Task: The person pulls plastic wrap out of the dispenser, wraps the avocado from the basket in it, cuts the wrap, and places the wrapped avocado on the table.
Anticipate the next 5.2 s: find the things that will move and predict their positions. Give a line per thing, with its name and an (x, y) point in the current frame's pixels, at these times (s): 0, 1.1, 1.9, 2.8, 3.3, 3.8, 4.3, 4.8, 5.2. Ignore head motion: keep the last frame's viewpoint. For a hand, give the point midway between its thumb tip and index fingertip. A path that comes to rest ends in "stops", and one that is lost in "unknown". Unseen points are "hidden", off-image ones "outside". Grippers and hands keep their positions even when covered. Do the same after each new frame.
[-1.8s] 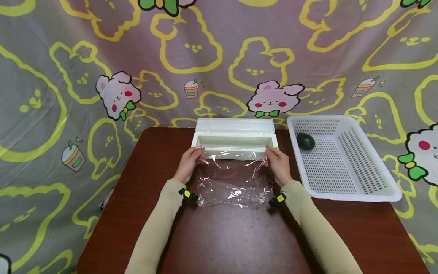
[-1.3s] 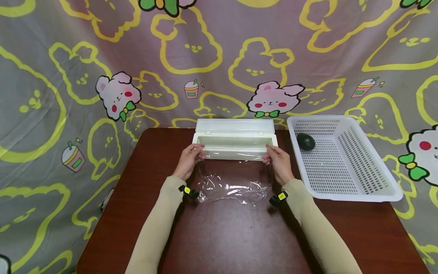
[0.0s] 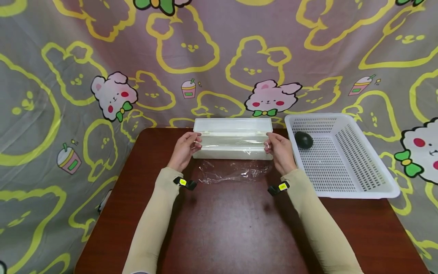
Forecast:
clear plastic wrap sheet: (231, 157) (232, 180) (231, 190) stops
left hand: (198, 134) (198, 163) (198, 179) (198, 187) (197, 191) (199, 193) (197, 192) (197, 189) (194, 178)
right hand: (268, 134) (268, 158) (265, 171) (263, 176) (262, 178) (263, 178) (264, 178) stops

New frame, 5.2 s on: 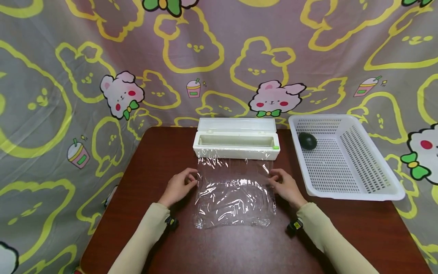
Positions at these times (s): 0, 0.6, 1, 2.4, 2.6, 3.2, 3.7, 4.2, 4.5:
left hand: (197, 177) (201, 147) (206, 142) stops
right hand: (270, 176) (270, 173) (270, 173) (269, 168) (270, 162) (308, 120) (324, 114) (325, 120) (323, 124)

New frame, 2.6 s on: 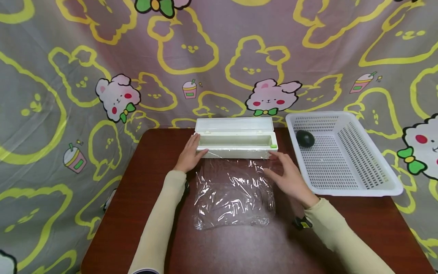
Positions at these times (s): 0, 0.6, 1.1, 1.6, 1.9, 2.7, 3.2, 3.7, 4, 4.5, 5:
right hand: (267, 161) (304, 118) (321, 111) (322, 118) (320, 121) (308, 130) (301, 133) (301, 135) (301, 135) (305, 130) (302, 126)

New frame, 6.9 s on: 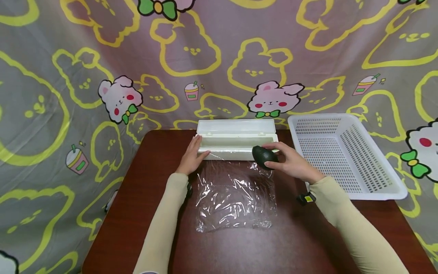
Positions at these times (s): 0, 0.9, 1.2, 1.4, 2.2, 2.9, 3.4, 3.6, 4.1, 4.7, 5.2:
dark green avocado: (265, 158) (246, 172) (241, 175) (239, 178) (238, 188) (237, 191) stops
right hand: (264, 156) (243, 169) (238, 174) (237, 177) (235, 188) (235, 192) (235, 192) (235, 191) (234, 190) (235, 188) (241, 185)

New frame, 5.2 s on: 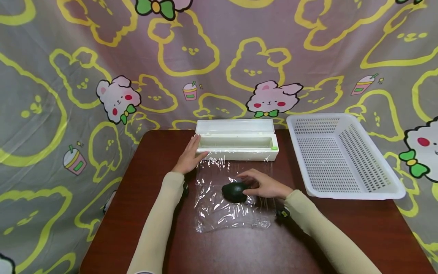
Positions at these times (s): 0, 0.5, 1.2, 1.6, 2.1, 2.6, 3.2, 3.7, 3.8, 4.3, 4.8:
clear plastic wrap sheet: (234, 193) (234, 193) (234, 192) (234, 192) (234, 192) (234, 189) (234, 179) (234, 178) stops
left hand: (203, 144) (202, 165) (201, 231) (201, 228) (201, 230) (199, 219) (200, 196) (202, 184) (202, 182) (203, 176) (205, 176)
right hand: (240, 185) (256, 191) (265, 225) (265, 228) (266, 226) (266, 220) (266, 198) (265, 186) (265, 185) (263, 181) (260, 181)

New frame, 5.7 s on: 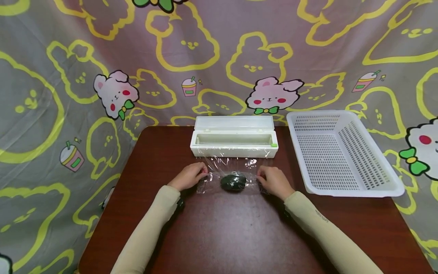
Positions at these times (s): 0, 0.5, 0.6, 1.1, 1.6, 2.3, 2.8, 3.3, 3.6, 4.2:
right hand: (258, 178) (258, 178) (258, 178) (238, 188) (248, 192) (255, 198) (260, 179) (261, 175) (259, 174) (256, 176)

